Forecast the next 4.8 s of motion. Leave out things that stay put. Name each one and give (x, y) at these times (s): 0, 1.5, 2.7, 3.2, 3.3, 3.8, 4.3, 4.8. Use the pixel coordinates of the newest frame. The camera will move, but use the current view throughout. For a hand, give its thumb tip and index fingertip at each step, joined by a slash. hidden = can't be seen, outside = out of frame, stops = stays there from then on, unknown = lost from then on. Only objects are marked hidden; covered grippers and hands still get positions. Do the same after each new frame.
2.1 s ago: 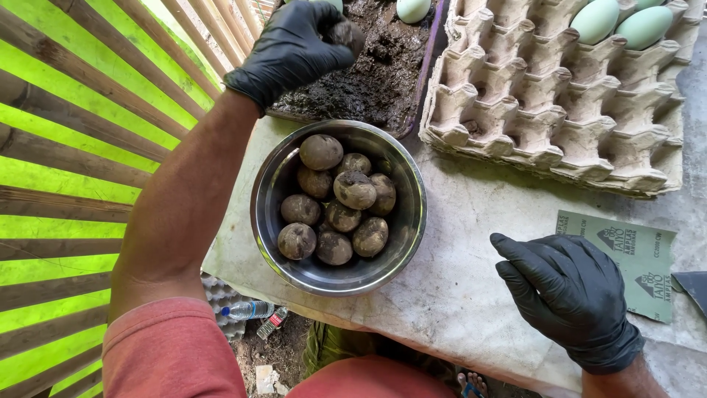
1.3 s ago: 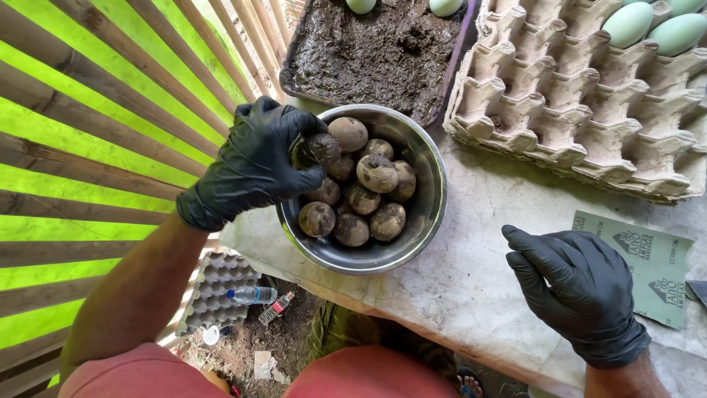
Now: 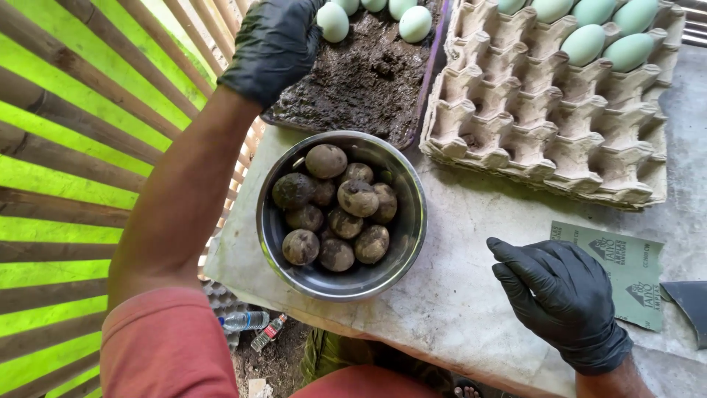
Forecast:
duck egg: (331, 22) (337, 77) (342, 48) (348, 41) (352, 37) (358, 35) (352, 49) (346, 62)
left hand: (322, 22)/(323, 16) (322, 63)/(344, 53) (337, 25)/outside (346, 22)/(352, 5) (339, 22)/(353, 12) (342, 24)/(349, 24) (398, 33)/(399, 22) (370, 32)/(385, 34)

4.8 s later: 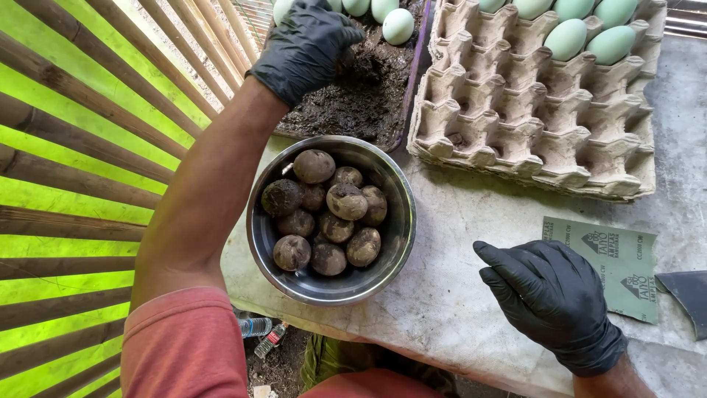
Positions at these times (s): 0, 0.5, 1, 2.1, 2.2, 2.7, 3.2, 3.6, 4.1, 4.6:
duck egg: (330, 68) (324, 81) (310, 90) (322, 64) (322, 65) (332, 67) (331, 90) (338, 101) (346, 107) (362, 116)
left hand: (352, 37)/(367, 38) (333, 61)/(315, 65) (310, 106)/(306, 93) (310, 18)/(306, 19) (312, 34)/(298, 20) (340, 44)/(321, 55) (334, 53)/(322, 75) (343, 69)/(332, 83) (344, 79)/(342, 86) (372, 122)/(356, 97)

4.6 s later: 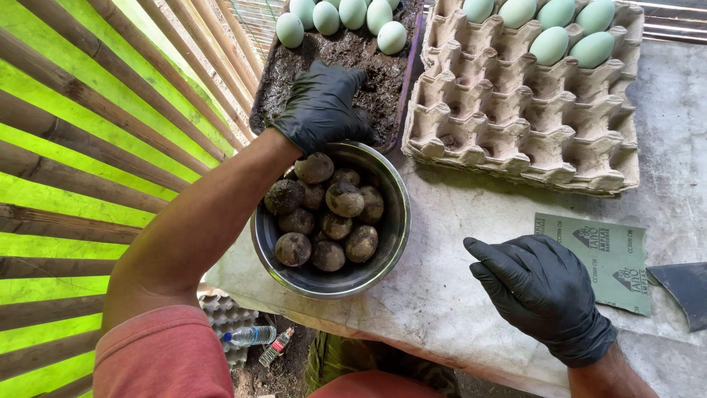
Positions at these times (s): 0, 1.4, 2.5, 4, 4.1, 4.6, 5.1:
duck egg: (360, 122) (326, 78) (319, 54) (305, 70) (302, 69) (316, 81) (320, 94)
left hand: (370, 128)/(354, 104) (316, 60)/(316, 19) (313, 37)/(329, 34) (286, 48)/(310, 37) (290, 51)/(311, 40) (327, 73)/(316, 54) (308, 86)/(320, 80)

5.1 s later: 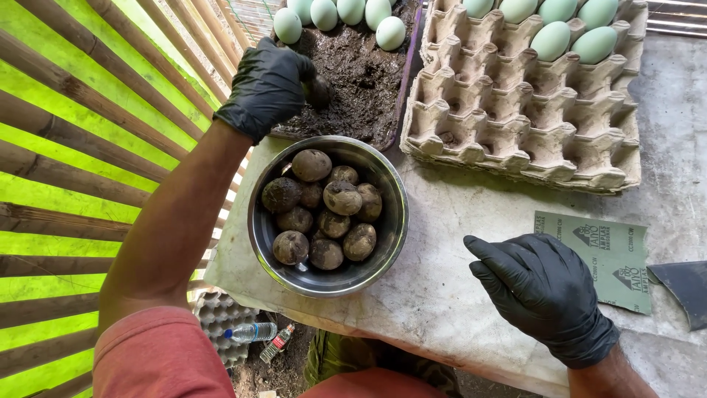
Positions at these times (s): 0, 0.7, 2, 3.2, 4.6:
duck egg: (316, 91) (334, 99) (365, 104) (363, 94) (348, 91)
left hand: (304, 82)/(316, 77) (310, 83)/(332, 65) (359, 100)/(366, 68) (363, 110)/(355, 91) (341, 83)/(345, 62)

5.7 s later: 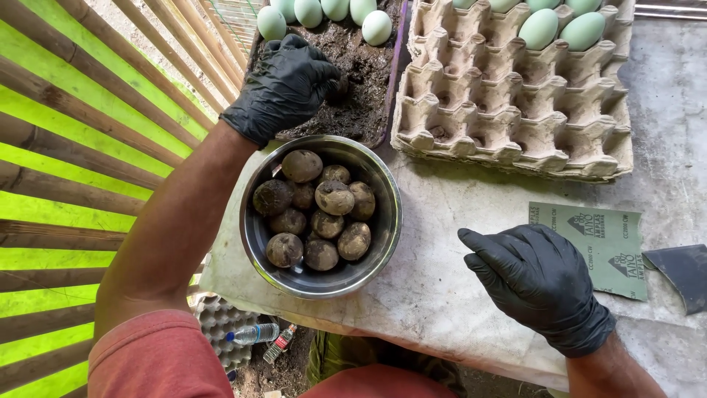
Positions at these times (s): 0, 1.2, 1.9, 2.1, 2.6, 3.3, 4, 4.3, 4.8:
duck egg: (335, 87) (352, 93) (350, 92) (329, 84) (288, 154) (302, 217) stops
duck egg: (377, 28) (377, 28) (377, 28) (377, 28) (377, 28) (377, 28) (377, 28) (373, 34) (369, 43)
left hand: (331, 79)/(344, 75) (360, 113)/(336, 92) (358, 108)/(331, 97) (331, 86)/(318, 89) (305, 174)/(289, 139) (304, 225)/(290, 213) (328, 110)/(340, 95) (378, 8)/(391, 15) (352, 3)/outside
right hand: (471, 253)/(464, 233) (468, 254)/(462, 233) (470, 253)/(461, 230) (470, 251)/(461, 229) (469, 245)/(458, 229) (466, 243)/(455, 230) (470, 240)/(459, 225) (472, 237)/(463, 219) (476, 237)/(466, 217)

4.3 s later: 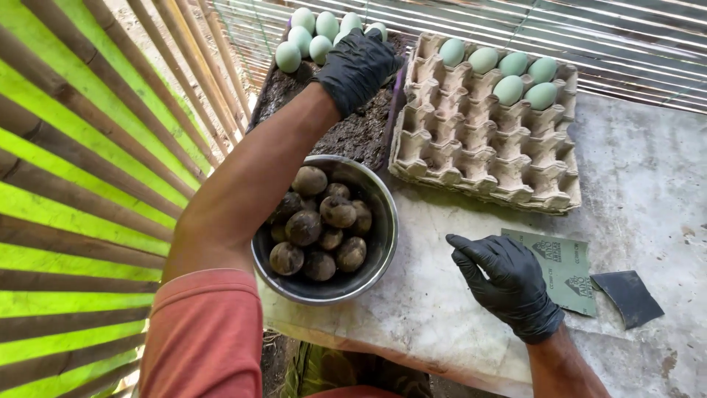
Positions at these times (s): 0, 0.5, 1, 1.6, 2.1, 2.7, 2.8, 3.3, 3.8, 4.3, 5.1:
duck egg: (373, 77) (366, 84) (353, 91) (335, 101) (326, 119) (331, 122) (331, 121) (341, 104) (342, 95) (339, 106) (342, 117)
left hand: (381, 56)/(390, 63) (357, 49)/(360, 45) (342, 70)/(348, 71) (326, 82)/(337, 84) (304, 107)/(328, 113) (337, 128)/(331, 108) (330, 127)/(321, 111) (333, 93)/(322, 92) (344, 89)/(329, 95) (339, 103)/(336, 93) (350, 97)/(331, 109)
right hand: (457, 252)/(450, 235) (460, 252)/(453, 234) (462, 254)/(456, 234) (463, 254)/(457, 237) (465, 251)/(457, 235) stops

